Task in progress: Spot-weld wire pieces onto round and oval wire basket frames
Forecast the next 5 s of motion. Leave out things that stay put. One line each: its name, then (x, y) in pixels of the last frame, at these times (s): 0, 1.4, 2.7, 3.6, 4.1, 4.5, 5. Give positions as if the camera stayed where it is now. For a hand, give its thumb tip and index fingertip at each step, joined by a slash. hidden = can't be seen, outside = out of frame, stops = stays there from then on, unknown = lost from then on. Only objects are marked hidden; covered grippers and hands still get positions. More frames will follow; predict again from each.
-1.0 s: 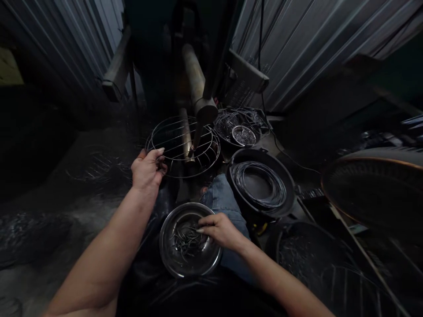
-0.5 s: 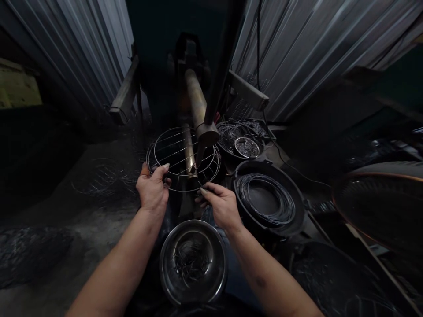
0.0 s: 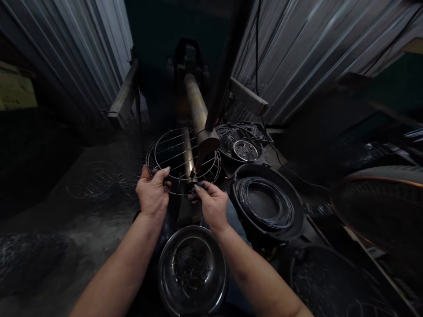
short wire piece: (194, 183) (196, 181) (199, 183) (202, 197) (193, 184) (194, 180) (194, 177)
left hand: (170, 168)/(155, 170) (171, 167)/(156, 168) (172, 164)/(159, 164) (161, 165)/(146, 165) (168, 169)/(152, 166) (170, 166)/(156, 163) (170, 163)/(156, 164)
right hand: (195, 186)/(195, 185) (196, 183)/(197, 183) (206, 182)/(204, 183) (205, 200)/(201, 199) (195, 187)/(193, 185) (196, 183)/(194, 182) (196, 178)/(193, 177)

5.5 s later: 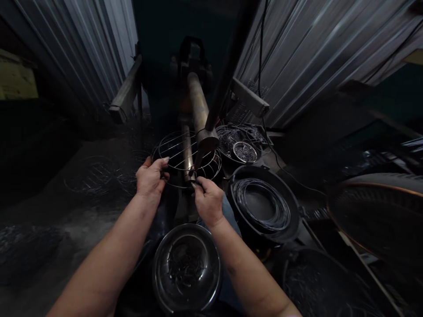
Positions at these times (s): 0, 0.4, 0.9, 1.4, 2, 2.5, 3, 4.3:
round wire basket frame: (186, 158) (185, 160) (186, 159) (186, 159) (180, 182) (174, 211) (183, 215) (150, 221)
steel bowl of short wire pieces: (187, 269) (187, 269) (187, 269) (187, 269) (187, 269) (187, 269) (187, 269) (189, 286)
left hand: (170, 159)/(155, 159) (170, 160)/(156, 159) (172, 162)/(157, 158) (171, 161)/(155, 156) (169, 198)/(151, 191) (156, 238)/(135, 224) (160, 245)/(144, 220) (120, 243)/(116, 246)
right hand: (197, 184)/(191, 179) (211, 182)/(209, 179) (207, 181)/(200, 177) (203, 180)/(200, 174) (209, 210)/(201, 202) (203, 245)/(195, 238) (208, 253)/(198, 243) (187, 262)/(180, 257)

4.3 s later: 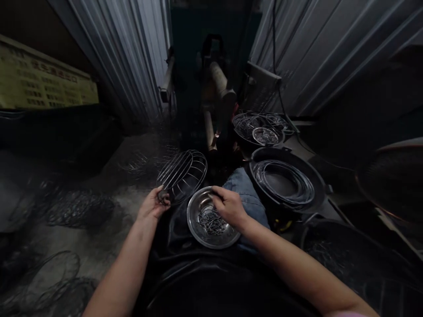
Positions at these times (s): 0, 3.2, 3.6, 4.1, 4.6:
round wire basket frame: (182, 176) (182, 195) stops
yellow and black pliers: (281, 225) (289, 225) (274, 223) (223, 221) (226, 221)
left hand: (163, 187)/(160, 189) (169, 204)/(159, 209) (169, 207)/(157, 208) (171, 212)/(158, 206) (174, 212)/(159, 207)
right hand: (211, 195)/(206, 192) (292, 218)/(292, 217) (281, 243)/(270, 230) (235, 241)/(233, 232) (239, 241)/(233, 231)

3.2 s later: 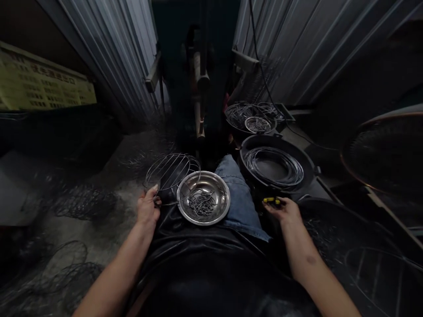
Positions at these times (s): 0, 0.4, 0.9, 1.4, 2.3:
yellow and black pliers: (273, 203) (249, 195) (203, 198) (206, 199) (206, 206)
right hand: (276, 197)/(276, 195) (256, 210)/(248, 202) (216, 213)/(215, 206) (221, 213)/(216, 206) (220, 222)/(216, 218)

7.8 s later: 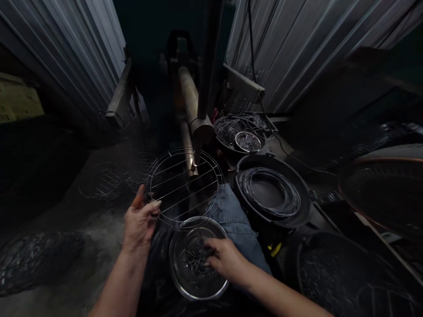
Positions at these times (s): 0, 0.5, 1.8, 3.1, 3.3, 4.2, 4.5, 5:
round wire basket frame: (184, 187) (182, 175) (177, 166) (178, 156) (178, 156) (179, 157) (175, 161) (168, 168)
short wire piece: hidden (228, 221) (195, 180) (194, 173) (194, 171) (192, 171) hidden hidden
left hand: (161, 202)/(146, 186) (162, 185)/(148, 177) (159, 177)/(143, 172) (162, 164)/(146, 160) (162, 163)/(147, 159) (164, 161)/(151, 158) unknown
right hand: (212, 262)/(200, 255) (229, 217)/(227, 219) (198, 186)/(194, 183) (195, 175)/(194, 175) (195, 174)/(194, 174) (195, 171)/(194, 173) (192, 217)/(189, 216) (199, 267)/(195, 266)

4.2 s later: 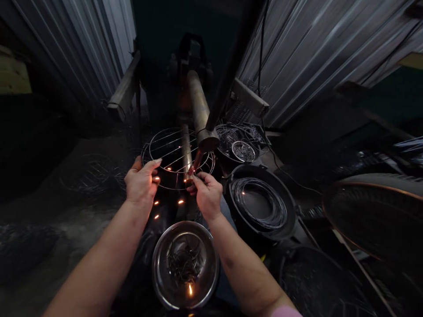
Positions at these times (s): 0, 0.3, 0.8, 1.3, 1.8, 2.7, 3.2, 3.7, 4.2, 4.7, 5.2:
round wire basket frame: (178, 158) (174, 162) (166, 168) (175, 172) (181, 168) (175, 162) (178, 159) (179, 158) (181, 159) (179, 161) (176, 167)
short wire piece: hidden hidden hidden (199, 236) (203, 192) (193, 186) (193, 180) (193, 177) (193, 177) hidden hidden
right hand: (194, 175)/(192, 177) (184, 223)/(181, 221) (185, 276)/(181, 274) (204, 244)/(194, 243) (208, 195)/(203, 195) (194, 186)/(192, 186) (193, 181)/(192, 180) (194, 179)/(192, 178) (197, 181)/(195, 180) (179, 268)/(176, 267) (197, 202)/(191, 200)

